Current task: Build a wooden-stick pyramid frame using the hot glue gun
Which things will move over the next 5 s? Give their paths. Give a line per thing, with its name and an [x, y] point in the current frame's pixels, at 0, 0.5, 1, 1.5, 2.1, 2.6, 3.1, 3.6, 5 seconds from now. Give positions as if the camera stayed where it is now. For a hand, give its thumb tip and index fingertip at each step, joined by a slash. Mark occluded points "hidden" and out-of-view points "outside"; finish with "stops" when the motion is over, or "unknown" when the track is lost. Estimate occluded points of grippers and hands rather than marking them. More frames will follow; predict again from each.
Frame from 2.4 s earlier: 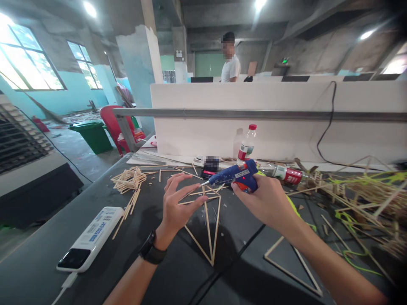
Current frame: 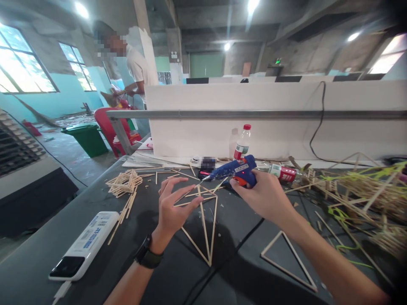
blue hot glue gun: [237, 169] [240, 168] [245, 166] [248, 166] [241, 168] stops
right hand: [235, 180]/[244, 189] [237, 181]/[246, 191] [238, 180]/[251, 188] [241, 180]/[254, 188] [238, 182]/[249, 189] stops

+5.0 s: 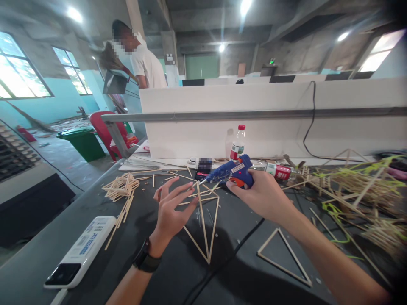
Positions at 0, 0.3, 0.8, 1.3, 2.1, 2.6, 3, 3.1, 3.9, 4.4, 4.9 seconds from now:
blue hot glue gun: [235, 169] [235, 169] [236, 167] [239, 166] [245, 157] [247, 162] [252, 165] [252, 165] [250, 165] [248, 168] [241, 168]
left hand: [195, 198]/[196, 192] [195, 197]/[196, 192] [169, 184]/[165, 174] [174, 186]/[165, 170] [178, 187]/[170, 178] [205, 211]/[189, 201] [215, 218]/[196, 207] [216, 218]/[197, 208] [216, 219]/[191, 202] [219, 216]/[192, 202] [213, 209]/[191, 202]
right hand: [233, 183]/[243, 190] [233, 183]/[242, 189] [233, 182]/[245, 190] [234, 181]/[245, 188] [231, 175]/[248, 183] [224, 196]/[231, 199] [226, 209]/[234, 211] [226, 211]/[235, 211] [225, 217]/[234, 212] [226, 216]/[232, 209] [221, 210]/[230, 205]

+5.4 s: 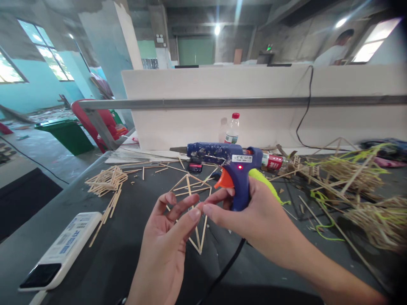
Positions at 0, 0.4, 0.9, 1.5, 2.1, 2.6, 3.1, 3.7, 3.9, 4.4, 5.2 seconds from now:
left hand: [196, 206]/[175, 199] [197, 206]/[173, 199] [197, 206]/[173, 202] [197, 207]/[172, 205] [197, 207]/[172, 206] [195, 207]/[170, 208] [195, 208]/[168, 212] [194, 209]/[169, 214] [194, 210]/[168, 215] [194, 213]/[168, 218] [196, 211]/[170, 212]

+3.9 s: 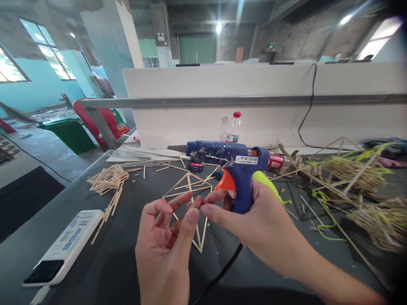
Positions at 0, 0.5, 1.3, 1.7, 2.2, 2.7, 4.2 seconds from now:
blue hot glue gun: [233, 158] [234, 158] [235, 159] [242, 154] [239, 153] [238, 149] [213, 155]
left hand: [195, 209]/[170, 213] [195, 212]/[169, 216] [197, 210]/[171, 210] [193, 209]/[172, 201] [191, 209]/[170, 202] [171, 203]/[153, 204] [188, 191]/[190, 188]
right hand: [203, 205]/[215, 199] [202, 206]/[214, 199] [206, 203]/[212, 200] [205, 206]/[215, 206] [205, 203]/[217, 197] [208, 191]/[219, 187] [198, 177]/[202, 173]

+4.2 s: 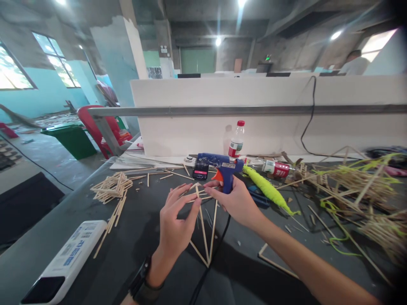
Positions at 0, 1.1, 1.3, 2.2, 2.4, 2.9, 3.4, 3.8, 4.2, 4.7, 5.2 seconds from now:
blue hot glue gun: [222, 164] [219, 176] [222, 172] [222, 170] [222, 170] [222, 169] [224, 169] [227, 167] [240, 162] [221, 163] [208, 167]
wooden-stick pyramid frame: [200, 218] [199, 223] [197, 222] [194, 217] [194, 216] [195, 216] [196, 216] [197, 211] [189, 208] [182, 218] [181, 216]
left hand: [197, 202]/[199, 198] [187, 198]/[187, 193] [187, 200]/[188, 198] [190, 202]/[195, 204] [190, 201]/[198, 198] [190, 202]/[199, 196] [191, 201]/[199, 203] [179, 195]/[189, 183] [175, 192]/[179, 187] [172, 188]/[177, 185] [177, 187]/[180, 182]
right hand: [207, 188]/[211, 183] [201, 205]/[209, 196] [204, 200]/[210, 195] [205, 195]/[212, 189] [206, 194]/[212, 189] [206, 195]/[211, 189] [207, 195]/[213, 189] [213, 190]/[216, 192] [226, 186]/[239, 196] [208, 186]/[210, 183] [194, 189]/[198, 185]

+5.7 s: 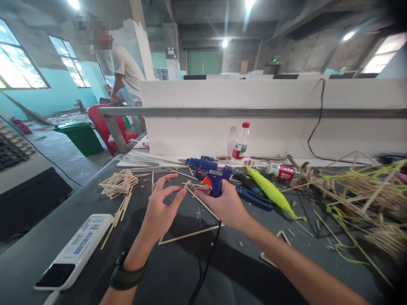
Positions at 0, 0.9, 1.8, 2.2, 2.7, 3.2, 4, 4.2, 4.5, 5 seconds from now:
blue hot glue gun: [212, 170] [211, 172] [212, 172] [211, 172] [211, 172] [212, 171] [243, 171] [236, 173] [240, 165] [238, 172]
left hand: [185, 191]/[185, 190] [183, 191]/[184, 191] [182, 192]/[184, 191] [183, 192]/[184, 192] [183, 189]/[185, 179] [187, 193]/[186, 186] stops
right hand: [197, 191]/[200, 190] [195, 192]/[201, 194] [196, 192]/[200, 193] [195, 192]/[200, 193] [196, 192]/[200, 191] [198, 189]/[200, 192] [245, 183]/[245, 196] [242, 182]/[242, 194] [244, 175]/[244, 190] [252, 173]/[246, 198]

